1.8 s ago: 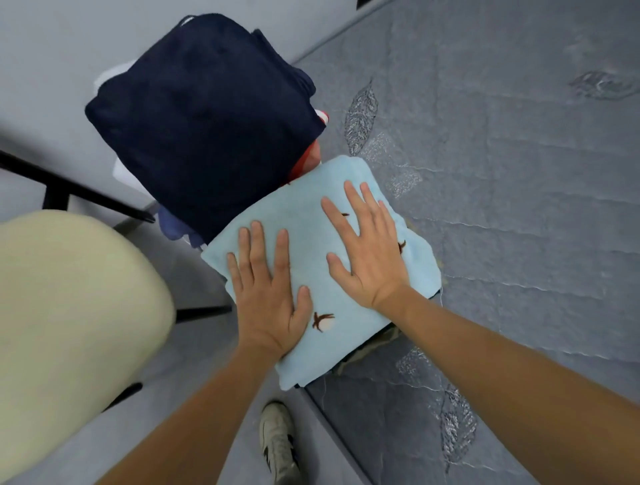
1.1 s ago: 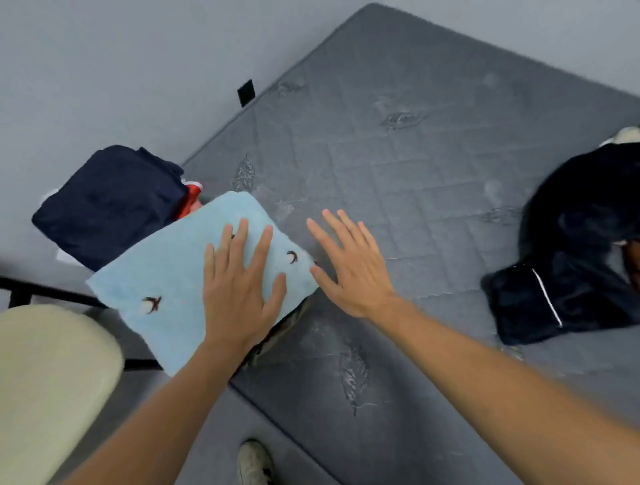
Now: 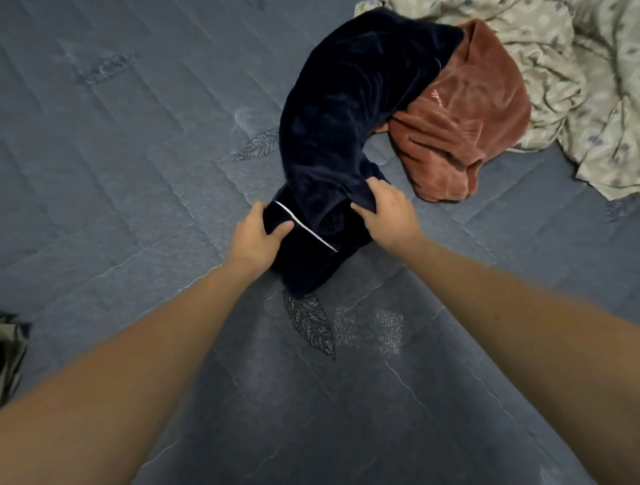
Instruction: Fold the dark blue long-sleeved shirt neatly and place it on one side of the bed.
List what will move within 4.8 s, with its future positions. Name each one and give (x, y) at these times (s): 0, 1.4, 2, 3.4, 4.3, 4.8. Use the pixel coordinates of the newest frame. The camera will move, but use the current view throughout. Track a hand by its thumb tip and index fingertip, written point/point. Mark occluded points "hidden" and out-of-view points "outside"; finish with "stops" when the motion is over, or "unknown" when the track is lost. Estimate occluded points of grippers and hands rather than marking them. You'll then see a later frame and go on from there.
dark blue long-sleeved shirt with white piping: (328, 140) (247, 414) (252, 419) hidden hidden hidden
left hand: (290, 222)/(277, 215) outside outside unknown
right hand: (353, 205)/(363, 193) outside outside unknown

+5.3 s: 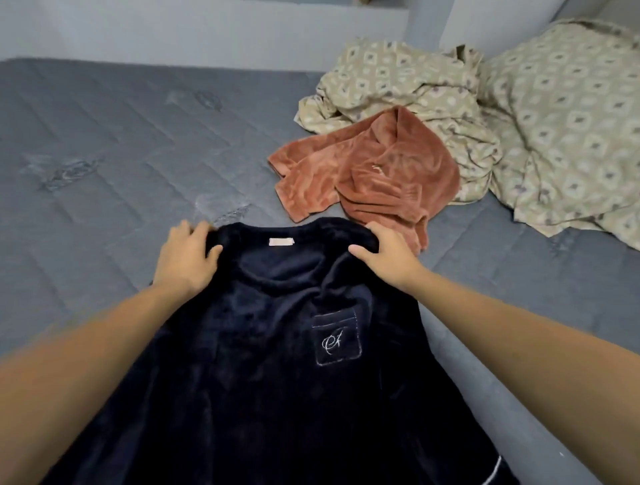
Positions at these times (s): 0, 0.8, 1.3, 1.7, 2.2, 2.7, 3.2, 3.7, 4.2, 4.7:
dark blue long-sleeved shirt with white piping: (275, 380) (277, 381) (271, 384) (277, 382) (298, 377) (390, 372) (279, 424) (279, 424) (293, 427) (292, 412)
left hand: (217, 249)/(211, 238) (375, 230)/(372, 232) (463, 291)/(461, 273) (490, 305)/(479, 296) (524, 333)/(522, 328) (576, 367)/(568, 366) (474, 313)/(467, 286) (193, 341)/(178, 303) (120, 390)/(109, 374) (128, 378)/(101, 369)
right hand: (349, 247)/(358, 245) (414, 291)/(412, 276) (485, 320)/(487, 317) (547, 361)/(544, 355) (621, 410)/(620, 410) outside (516, 350)/(514, 320) (251, 346)/(248, 303) (133, 356)/(127, 325) (150, 326)/(147, 315)

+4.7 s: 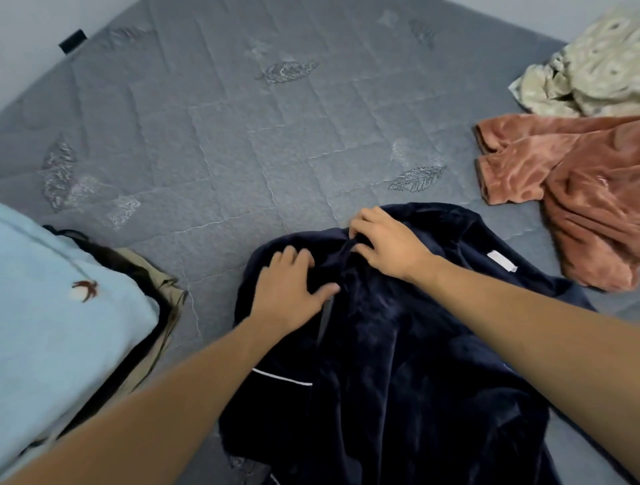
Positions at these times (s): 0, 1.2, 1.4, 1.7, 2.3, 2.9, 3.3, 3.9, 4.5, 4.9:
dark blue long-sleeved shirt with white piping: (410, 370) (397, 336) (381, 334) (374, 328) (363, 326) (365, 338) (392, 306) (408, 383) (578, 422) (604, 398)
left hand: (336, 286)/(308, 268) (180, 194)/(192, 200) (168, 194)/(181, 201) (169, 197)/(178, 190) (162, 161)/(165, 205) (130, 185)/(118, 187) (166, 174)/(176, 177) (368, 240)/(357, 240) outside outside
right hand: (355, 249)/(355, 238) (282, 188)/(295, 193) (228, 202)/(235, 203) (224, 198)/(226, 201) (217, 172)/(229, 182) (263, 183)/(270, 183) (162, 193)/(183, 181) (418, 260)/(415, 252) outside outside

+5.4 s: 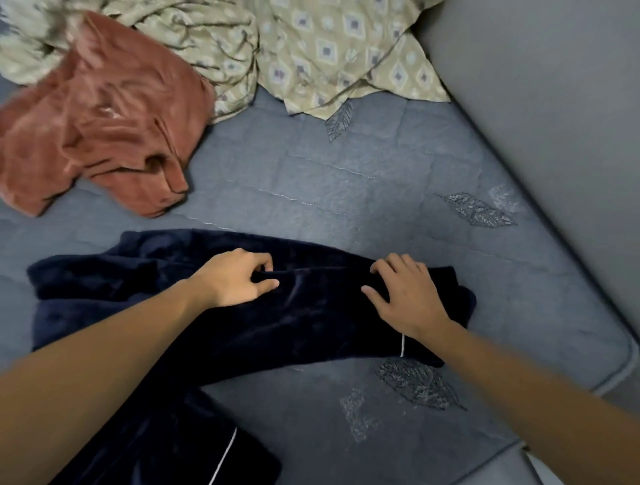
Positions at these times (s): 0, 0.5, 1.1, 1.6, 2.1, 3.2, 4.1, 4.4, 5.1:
dark blue long-sleeved shirt with white piping: (190, 345) (193, 327) (159, 339) (135, 390) (111, 446) outside outside outside (171, 405)
left hand: (276, 281)/(267, 276) (273, 241)/(261, 242) (197, 225)/(189, 227) (106, 401)/(88, 366) outside outside outside outside (435, 371)/(416, 317)
right hand: (367, 285)/(377, 275) (397, 269)/(408, 274) (279, 249)/(295, 241) (162, 407)/(169, 357) outside/(208, 459) outside outside outside (409, 306)/(417, 270)

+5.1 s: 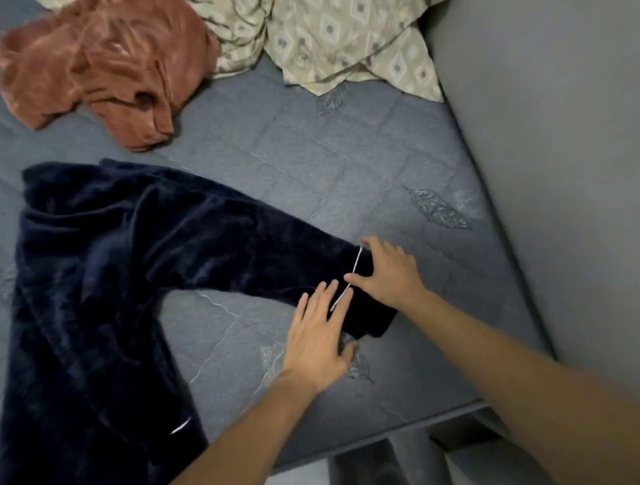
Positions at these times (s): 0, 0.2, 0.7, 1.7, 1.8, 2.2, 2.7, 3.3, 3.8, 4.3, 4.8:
dark blue long-sleeved shirt with white piping: (100, 300) (130, 285) (119, 284) (75, 300) (74, 303) (73, 309) outside (53, 330) (52, 359) (35, 390) (58, 382)
left hand: (352, 338)/(346, 286) (370, 340)/(366, 280) (346, 311)/(339, 272) (198, 288)/(172, 241) (220, 299)/(195, 243) (251, 277)/(215, 247) (57, 233)/(55, 221) (68, 283)/(44, 243) (49, 482)/(20, 441) outside outside
right hand: (346, 277)/(364, 249) (371, 276)/(380, 264) (361, 243)/(355, 215) (241, 235)/(272, 201) (245, 232)/(273, 215) (235, 211)/(246, 206) (114, 203)/(105, 154) (70, 264)/(62, 228) (100, 445)/(138, 373) outside/(158, 449) outside/(134, 481)

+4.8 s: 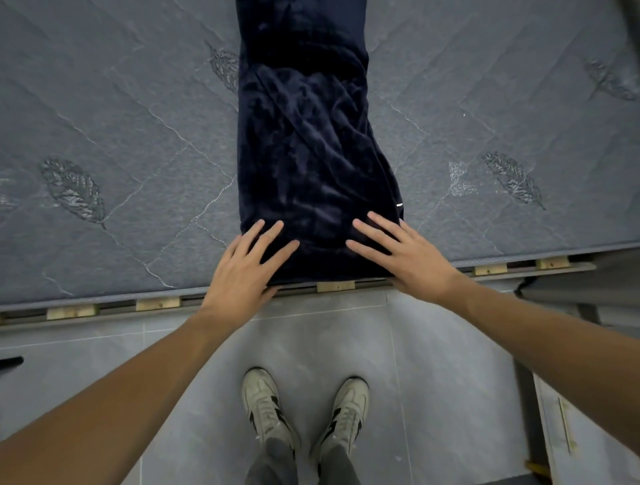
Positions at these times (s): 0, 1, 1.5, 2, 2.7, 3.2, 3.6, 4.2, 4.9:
dark blue long-sleeved shirt with white piping: (308, 130) (319, 123) (325, 107) (319, 89) (309, 95) (308, 169) (312, 165) (312, 91) (298, 110)
left hand: (276, 291)/(291, 241) (246, 297)/(277, 269) (239, 264)/(272, 232) (317, 230)/(327, 189) (255, 206)/(291, 150) (248, 309)/(285, 249) (255, 300)/(271, 252) (223, 21)/(210, 5) (248, 60)/(222, 61)
right hand: (395, 274)/(353, 237) (433, 257)/(390, 243) (427, 243)/(401, 226) (391, 163)/(409, 140) (392, 209)/(366, 149) (399, 289)/(370, 240) (405, 284)/(381, 235) (397, 49)/(407, 24) (309, 74)/(345, 36)

